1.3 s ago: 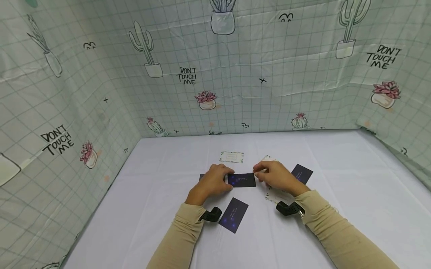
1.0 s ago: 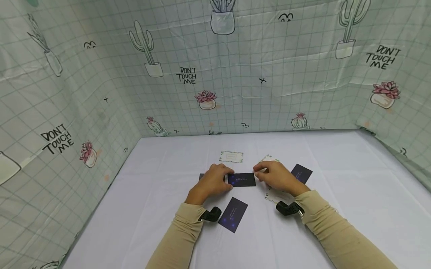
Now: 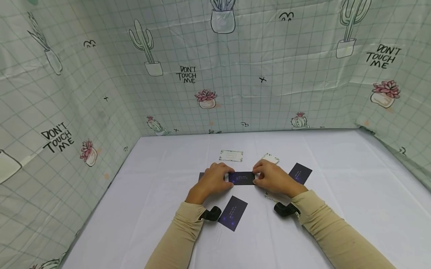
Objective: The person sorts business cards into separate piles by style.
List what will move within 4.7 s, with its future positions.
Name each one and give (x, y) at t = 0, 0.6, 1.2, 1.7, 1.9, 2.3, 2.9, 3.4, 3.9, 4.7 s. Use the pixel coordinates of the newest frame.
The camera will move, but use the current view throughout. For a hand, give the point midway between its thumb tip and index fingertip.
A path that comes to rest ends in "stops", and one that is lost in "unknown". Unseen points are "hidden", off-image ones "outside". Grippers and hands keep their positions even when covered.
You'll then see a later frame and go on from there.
dark purple business card: (233, 213) (233, 213) (233, 213) (233, 213) (234, 213) (233, 212) (234, 211) (234, 209) (234, 209) (233, 197)
left hand: (236, 177) (234, 176) (232, 190) (230, 207) (229, 211) (228, 212) (228, 212) (227, 212) (227, 211) (227, 195)
right hand: (254, 177) (254, 176) (251, 176) (242, 187) (239, 192) (238, 197) (239, 195) (239, 194) (239, 194) (241, 183)

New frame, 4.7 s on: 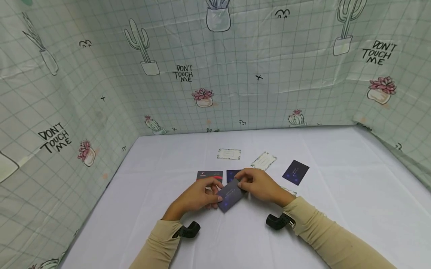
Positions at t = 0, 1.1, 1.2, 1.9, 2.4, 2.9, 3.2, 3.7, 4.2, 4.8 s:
dark purple business card: (230, 195) (234, 174) (235, 172) (239, 165) (237, 168) (238, 168) (237, 170) (238, 172) stops
left hand: (224, 193) (227, 176) (227, 174) (230, 165) (231, 168) (230, 167) (230, 169) (230, 172) stops
right hand: (238, 181) (247, 165) (247, 164) (253, 163) (252, 166) stops

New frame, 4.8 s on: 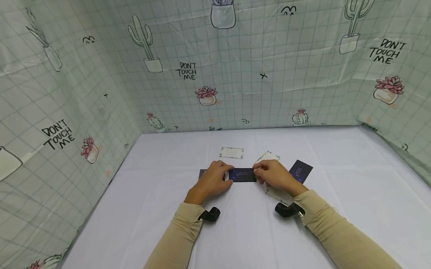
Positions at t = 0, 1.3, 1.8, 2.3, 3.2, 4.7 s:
dark purple business card: (242, 175) (257, 177) stops
dark purple business card: (301, 171) (301, 171) (301, 171) (301, 173) (301, 172) (292, 161)
left hand: (235, 173) (261, 177) (284, 173) (290, 171) (291, 177) (282, 159)
right hand: (255, 169) (307, 153) (311, 157) (307, 161) (307, 163) (303, 158)

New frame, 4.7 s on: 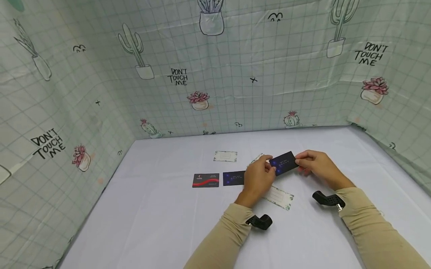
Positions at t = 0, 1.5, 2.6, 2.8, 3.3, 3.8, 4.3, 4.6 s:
dark purple business card: (284, 163) (257, 167) (236, 169) (236, 170) (234, 175) stops
left hand: (274, 161) (246, 167) (226, 168) (226, 171) (227, 175) stops
right hand: (295, 159) (269, 164) (250, 165) (250, 167) (250, 171) (252, 174) (251, 172) (254, 171)

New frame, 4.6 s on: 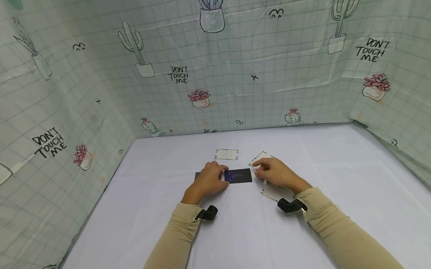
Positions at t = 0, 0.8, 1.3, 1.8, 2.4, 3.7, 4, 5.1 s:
white floral business card: (262, 156) (262, 156) (262, 156) (264, 160) (264, 160) (265, 165) (267, 167) (269, 172)
left hand: (230, 175) (251, 177) (255, 164) (255, 167) (257, 165) (259, 168) (260, 169) (261, 172)
right hand: (255, 169) (276, 167) (276, 160) (273, 158) (274, 158) (279, 160) (281, 164) (282, 169)

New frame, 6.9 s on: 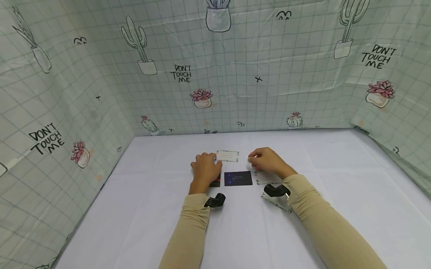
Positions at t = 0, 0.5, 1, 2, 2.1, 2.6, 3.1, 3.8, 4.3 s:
white floral business card: (227, 156) (227, 156) (228, 156) (228, 156) (229, 156) (230, 156) (234, 153) (247, 155) (256, 161)
left hand: (220, 157) (220, 159) (220, 159) (218, 156) (218, 155) (220, 153) (223, 151) (236, 153) (245, 158)
right hand: (250, 158) (242, 152) (239, 155) (240, 156) (240, 156) (241, 154) (245, 150) (259, 150) (267, 155)

